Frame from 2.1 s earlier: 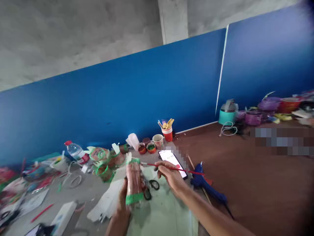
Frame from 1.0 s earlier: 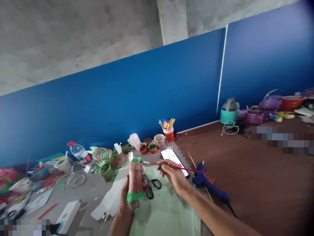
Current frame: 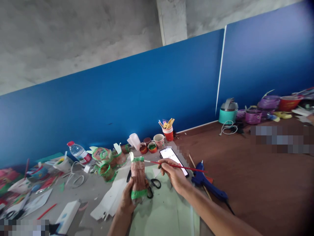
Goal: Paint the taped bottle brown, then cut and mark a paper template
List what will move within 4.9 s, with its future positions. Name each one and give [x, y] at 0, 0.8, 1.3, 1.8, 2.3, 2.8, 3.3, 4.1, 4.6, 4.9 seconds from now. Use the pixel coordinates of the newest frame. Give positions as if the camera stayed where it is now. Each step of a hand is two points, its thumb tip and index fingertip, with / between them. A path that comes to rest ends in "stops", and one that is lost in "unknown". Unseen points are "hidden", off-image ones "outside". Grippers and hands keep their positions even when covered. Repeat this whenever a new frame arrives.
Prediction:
brown-painted bottle with green rims: [138, 180] [139, 183] [145, 180] [141, 178] stops
long red paintbrush: [174, 166] [182, 167] [174, 183] [160, 193] [160, 194] [160, 194] [160, 194] [161, 195] [167, 187] [168, 189]
right hand: [161, 165]/[159, 163] [165, 161]/[163, 159] [157, 172]/[154, 167] [153, 190]/[145, 183] [156, 190]/[151, 191] [154, 190]/[151, 194] [153, 191]/[151, 194] [157, 190]/[152, 191] [159, 181]/[153, 172] [160, 184]/[152, 175]

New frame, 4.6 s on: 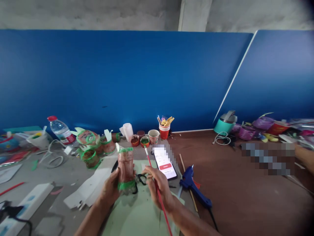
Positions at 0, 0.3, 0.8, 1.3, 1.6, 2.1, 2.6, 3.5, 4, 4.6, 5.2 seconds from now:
long red paintbrush: [157, 187] [158, 191] [159, 192] [160, 193] [165, 190] [164, 193] [165, 192] [166, 190] [169, 190] [170, 177] [170, 173]
left hand: [121, 168]/[129, 166] [121, 170]/[130, 166] [123, 172]/[131, 169] [122, 172]/[131, 171] [122, 172]/[130, 169] [123, 172]/[129, 167] [122, 171]/[130, 168] [119, 171]/[127, 170] [119, 171]/[129, 169] [119, 171]/[128, 169] [116, 167]/[123, 165]
right hand: [149, 180]/[144, 170] [150, 184]/[143, 173] [149, 181]/[143, 173] [149, 181]/[143, 173] [152, 176]/[146, 171] [151, 178]/[144, 174] [152, 175]/[145, 172] [152, 176]/[145, 173] [153, 176]/[145, 173] [158, 166]/[149, 166] [159, 162]/[153, 163]

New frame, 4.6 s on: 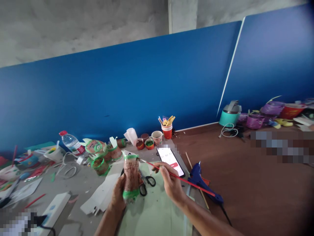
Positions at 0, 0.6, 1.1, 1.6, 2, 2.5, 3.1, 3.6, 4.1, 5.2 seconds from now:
brown-painted bottle with green rims: [132, 178] [128, 175] [128, 172] [128, 172] [128, 172] [128, 172] [128, 172] [130, 175] [133, 177] [134, 178]
long red paintbrush: [174, 176] [175, 172] [175, 168] [162, 131] [156, 133] [154, 133] [155, 132] [170, 155] [167, 161] [169, 164]
left hand: [126, 175]/[135, 172] [124, 172]/[130, 169] [124, 170]/[131, 167] [124, 170]/[130, 167] [124, 170]/[130, 168] [125, 170]/[132, 167] [124, 170]/[131, 167] [126, 171]/[134, 169] [128, 173]/[136, 173] [129, 174]/[137, 169]
right hand: [161, 166]/[153, 168] [163, 163]/[158, 164] [157, 161]/[155, 159] [153, 134]/[152, 137] [147, 137]/[148, 134] [147, 136]/[148, 133] [149, 131]/[150, 130] [160, 151]/[158, 150] [160, 160]/[157, 159] [158, 164]/[155, 161]

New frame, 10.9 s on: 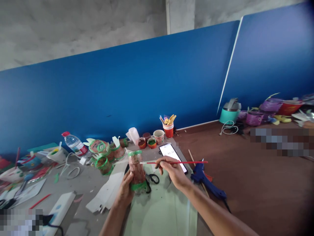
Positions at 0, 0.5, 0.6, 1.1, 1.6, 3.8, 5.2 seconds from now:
long red paintbrush: [174, 163] [175, 158] [175, 156] [180, 155] [177, 126] [170, 120] [147, 133]
right hand: [160, 162]/[156, 162] [164, 156]/[161, 157] [166, 153]/[163, 155] [166, 151]/[165, 152] [163, 127]/[163, 130] [163, 125]/[164, 123] [141, 138]/[142, 135]

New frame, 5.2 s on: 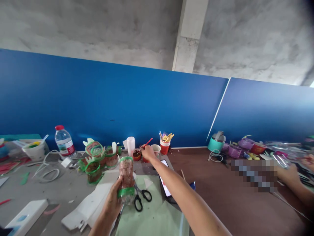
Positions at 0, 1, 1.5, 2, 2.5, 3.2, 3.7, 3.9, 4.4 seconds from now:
long red paintbrush: [145, 145] [159, 157] [171, 168] [171, 175] [172, 175] stops
left hand: [125, 178]/[128, 173] [125, 177]/[128, 174] [126, 178]/[133, 177] [129, 180]/[133, 179] [129, 180]/[133, 178] stops

